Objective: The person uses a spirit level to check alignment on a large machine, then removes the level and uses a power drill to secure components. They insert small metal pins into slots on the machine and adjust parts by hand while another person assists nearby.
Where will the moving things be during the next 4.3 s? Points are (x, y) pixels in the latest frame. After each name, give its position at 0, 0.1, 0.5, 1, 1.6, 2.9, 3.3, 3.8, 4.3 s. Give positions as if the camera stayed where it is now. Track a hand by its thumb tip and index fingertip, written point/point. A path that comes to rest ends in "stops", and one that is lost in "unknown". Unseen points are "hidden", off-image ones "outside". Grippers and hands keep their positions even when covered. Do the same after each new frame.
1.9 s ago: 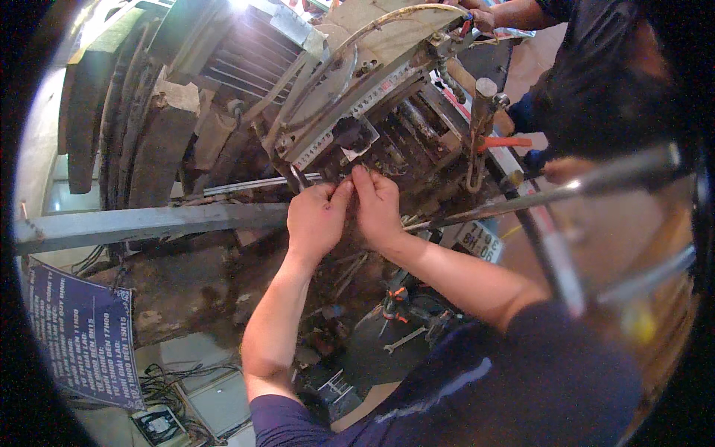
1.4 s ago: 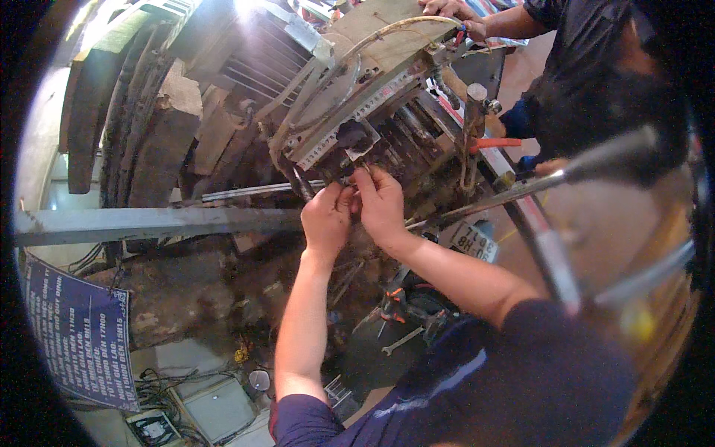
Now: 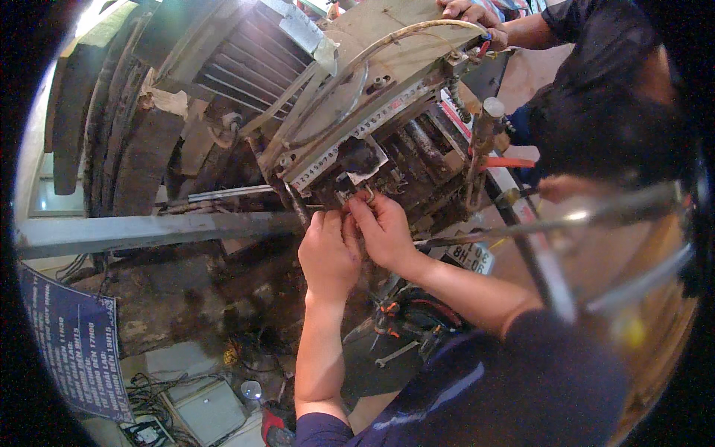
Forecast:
small metal hex key: (368, 192) (368, 193) (369, 194) (370, 196) (369, 201) (382, 202) (374, 197) (385, 185) (396, 166)
left hand: (349, 219)/(343, 213) (352, 223)/(343, 212) (350, 227)/(336, 205) (361, 232)/(352, 207) (341, 228)/(341, 224) (373, 213)/(369, 216) (362, 197)/(361, 206) (380, 181)/(380, 204) (398, 170)/(390, 174)
right hand: (352, 199)/(347, 209) (352, 201)/(348, 211) (353, 205)/(349, 210) (355, 207)/(351, 217) (355, 212)/(340, 218) (393, 172)/(389, 192) (390, 168)/(384, 186) (391, 166)/(380, 187) (412, 165)/(404, 165)

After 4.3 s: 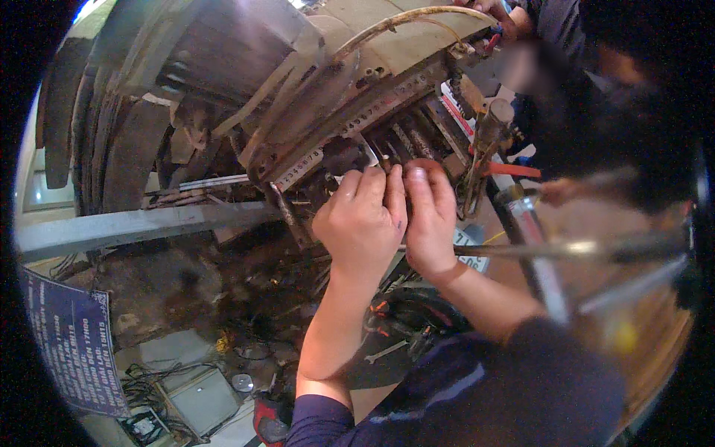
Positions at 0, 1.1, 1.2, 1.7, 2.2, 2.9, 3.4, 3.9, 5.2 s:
small metal hex key: (390, 168) (405, 349) (405, 348) hidden hidden hidden (397, 351) (451, 368) (614, 329)
left hand: (391, 173)/(383, 177) (412, 348)/(405, 348) (411, 348)/(405, 347) (394, 344)/(389, 343) (397, 333)/(393, 332) (393, 340)/(392, 335) (390, 357)/(388, 353) (403, 357)/(397, 351) (547, 282)/(519, 274)
right hand: (408, 168)/(398, 167) (418, 167)/(419, 139) (409, 175)/(419, 142) (425, 156)/(430, 129) (419, 141)/(428, 129) (406, 129)/(418, 114) (413, 145)/(422, 127) (455, 372)/(449, 363) (614, 335)/(614, 328)

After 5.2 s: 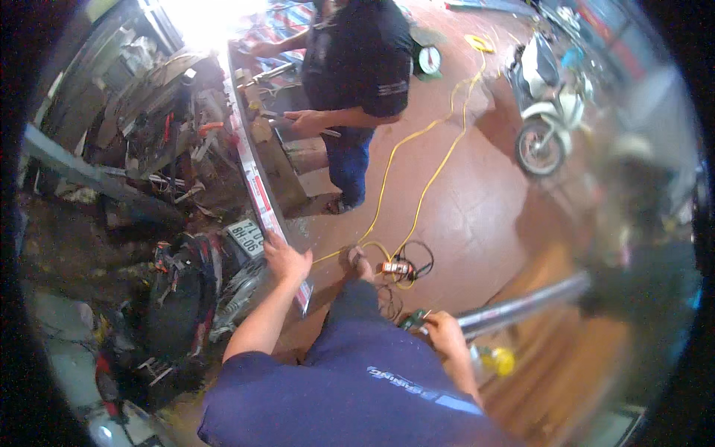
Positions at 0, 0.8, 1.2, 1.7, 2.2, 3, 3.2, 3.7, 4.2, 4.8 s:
small metal hex key: (425, 318) (317, 167) (302, 160) (282, 166) (245, 205) (186, 310) (184, 309) hidden hidden hidden
long steel lever with black grip: (192, 142) (192, 142) (192, 142) (192, 142) (192, 142) (192, 142) (192, 142) (192, 142) (192, 142) (181, 171)
left hand: (307, 253)/(264, 231) (307, 254)/(270, 239) (303, 254)/(267, 265) (285, 165)/(268, 173) (248, 213)/(249, 219) (182, 307)/(181, 312) (183, 305)/(179, 309) (164, 253)/(153, 265) (196, 89)/(167, 106) (189, 102)/(175, 122)
right hand: (426, 326)/(427, 318) (322, 166)/(321, 163) (303, 156)/(302, 157) (285, 156)/(281, 158) (280, 171)/(274, 170) (326, 155)/(328, 151) (318, 154)/(318, 149) (238, 51)/(238, 42) (169, 29)/(170, 32) (168, 14)/(172, 29)

